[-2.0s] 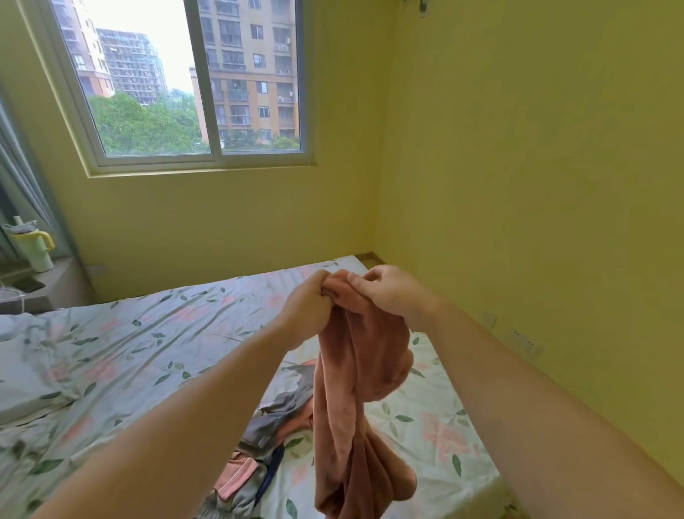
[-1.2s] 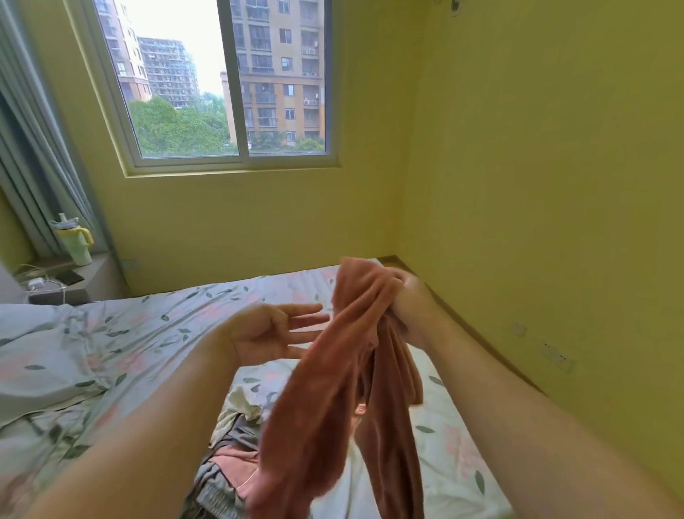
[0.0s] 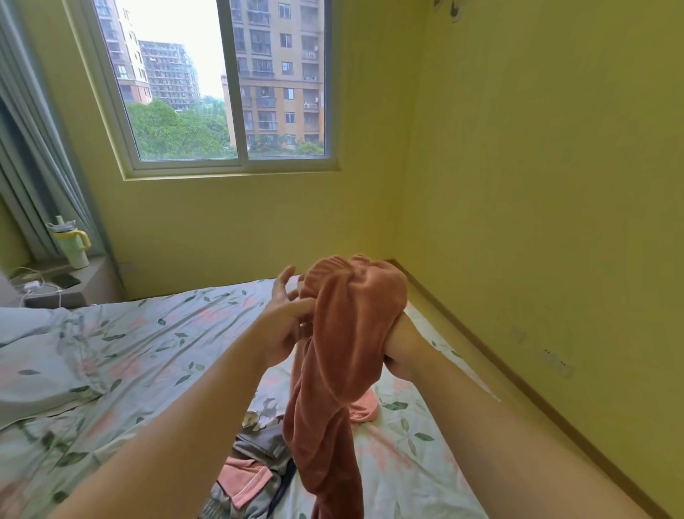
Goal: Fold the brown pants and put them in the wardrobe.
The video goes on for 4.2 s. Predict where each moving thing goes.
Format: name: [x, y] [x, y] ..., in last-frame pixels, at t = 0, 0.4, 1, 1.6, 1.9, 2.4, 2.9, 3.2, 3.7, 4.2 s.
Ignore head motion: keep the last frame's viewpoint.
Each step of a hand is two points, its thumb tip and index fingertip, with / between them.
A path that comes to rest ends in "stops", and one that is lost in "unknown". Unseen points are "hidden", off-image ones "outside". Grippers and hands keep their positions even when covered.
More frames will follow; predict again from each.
brown fleece pants: [337, 369] [347, 375] [334, 401] [339, 419] [346, 408] [331, 367] [332, 336] [359, 336] [363, 330] [356, 328]
left hand: [325, 309]/[311, 272] [327, 315]/[344, 291] [317, 311]/[350, 297] [329, 343]/[330, 307] [305, 373]/[304, 356] [278, 245]/[280, 228] [274, 196]/[263, 174] [275, 199]/[283, 162] [265, 197]/[282, 199] [270, 200]/[261, 204]
right hand: [373, 322]/[364, 323] [374, 286]/[370, 288] [349, 336]/[354, 311] [362, 308]/[365, 308] [399, 301]/[393, 297] [404, 321]/[437, 313] [440, 206]/[455, 218] [442, 193]/[461, 190] [448, 224]/[448, 215] [440, 214]/[479, 210]

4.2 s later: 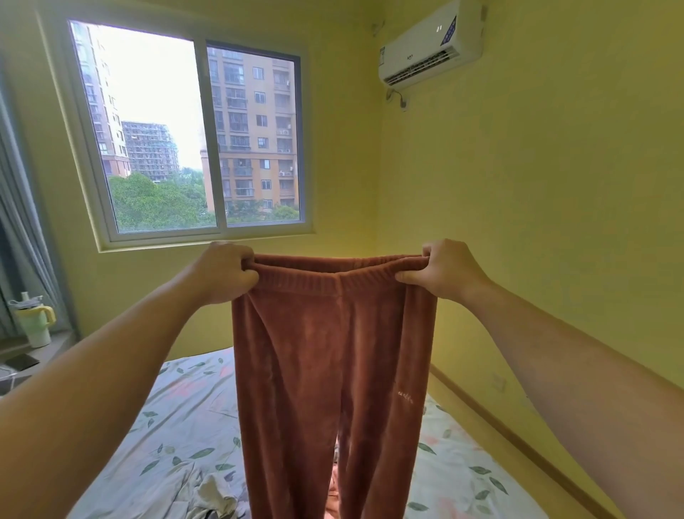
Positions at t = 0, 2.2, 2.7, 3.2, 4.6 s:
brown fleece pants: [333, 385] [423, 309] [409, 323] [397, 343] [406, 421]
left hand: [253, 274]/[244, 277] [405, 202]/[400, 204] [412, 224]/[409, 217] [417, 237]/[418, 229] [408, 283]/[406, 279]

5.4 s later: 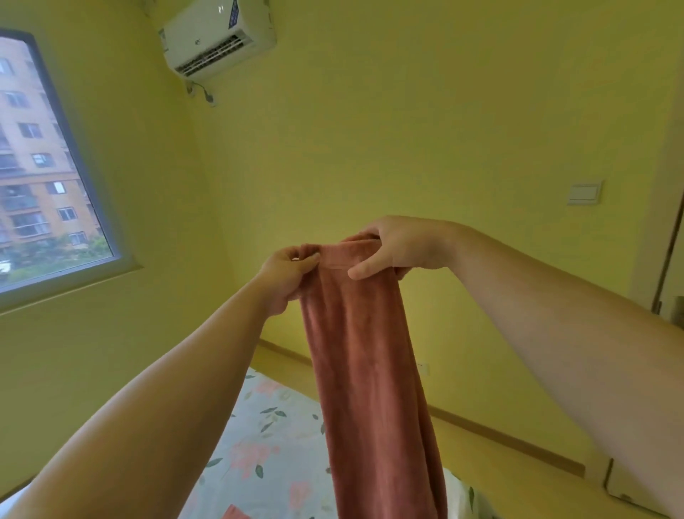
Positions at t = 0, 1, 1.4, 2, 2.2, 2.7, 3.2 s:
brown fleece pants: [372, 385] [269, 509] outside outside outside outside outside
left hand: [319, 255]/[321, 255] [195, 493]/[227, 428] outside outside outside outside outside
right hand: [348, 275]/[343, 256] [265, 471]/[264, 425] outside outside outside outside outside

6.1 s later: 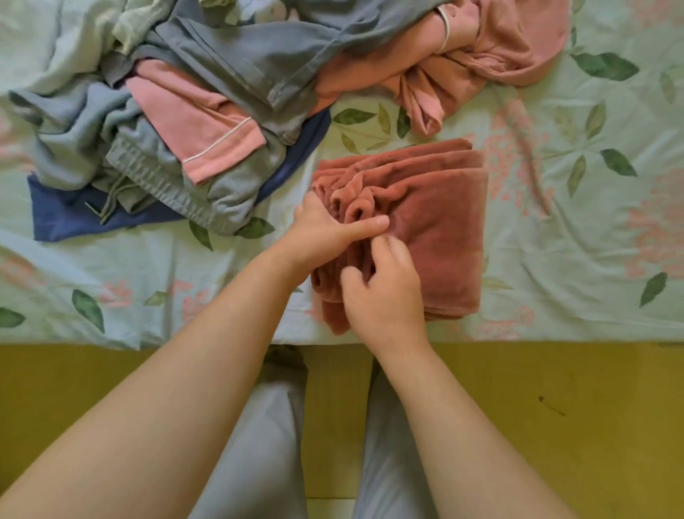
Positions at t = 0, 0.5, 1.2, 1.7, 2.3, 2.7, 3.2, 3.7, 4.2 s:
left hand: [387, 215]/[336, 196] [370, 215]/[353, 221] unknown
right hand: [352, 264]/[361, 229] [352, 281]/[306, 306] unknown

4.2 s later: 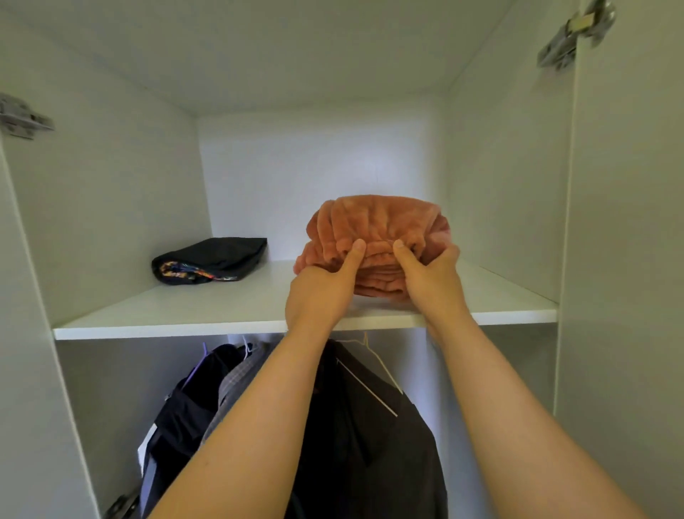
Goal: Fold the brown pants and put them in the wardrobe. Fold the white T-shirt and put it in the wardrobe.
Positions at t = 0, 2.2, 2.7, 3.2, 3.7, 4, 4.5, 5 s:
brown fleece pants: [374, 241] [320, 245] [320, 245] hidden hidden hidden hidden hidden
left hand: [363, 239]/[344, 262] [286, 271]/[290, 275] [158, 413]/[166, 417] unknown
right hand: [400, 241]/[430, 243] [328, 260]/[332, 254] [177, 376]/[202, 399] unknown

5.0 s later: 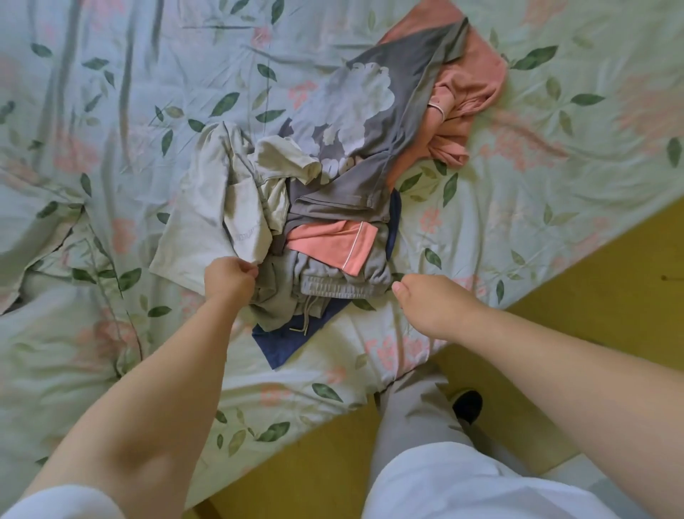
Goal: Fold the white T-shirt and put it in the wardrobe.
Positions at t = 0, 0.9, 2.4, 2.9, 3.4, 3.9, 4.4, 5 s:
white printed T-shirt: [219, 203] outside hidden hidden hidden hidden outside outside

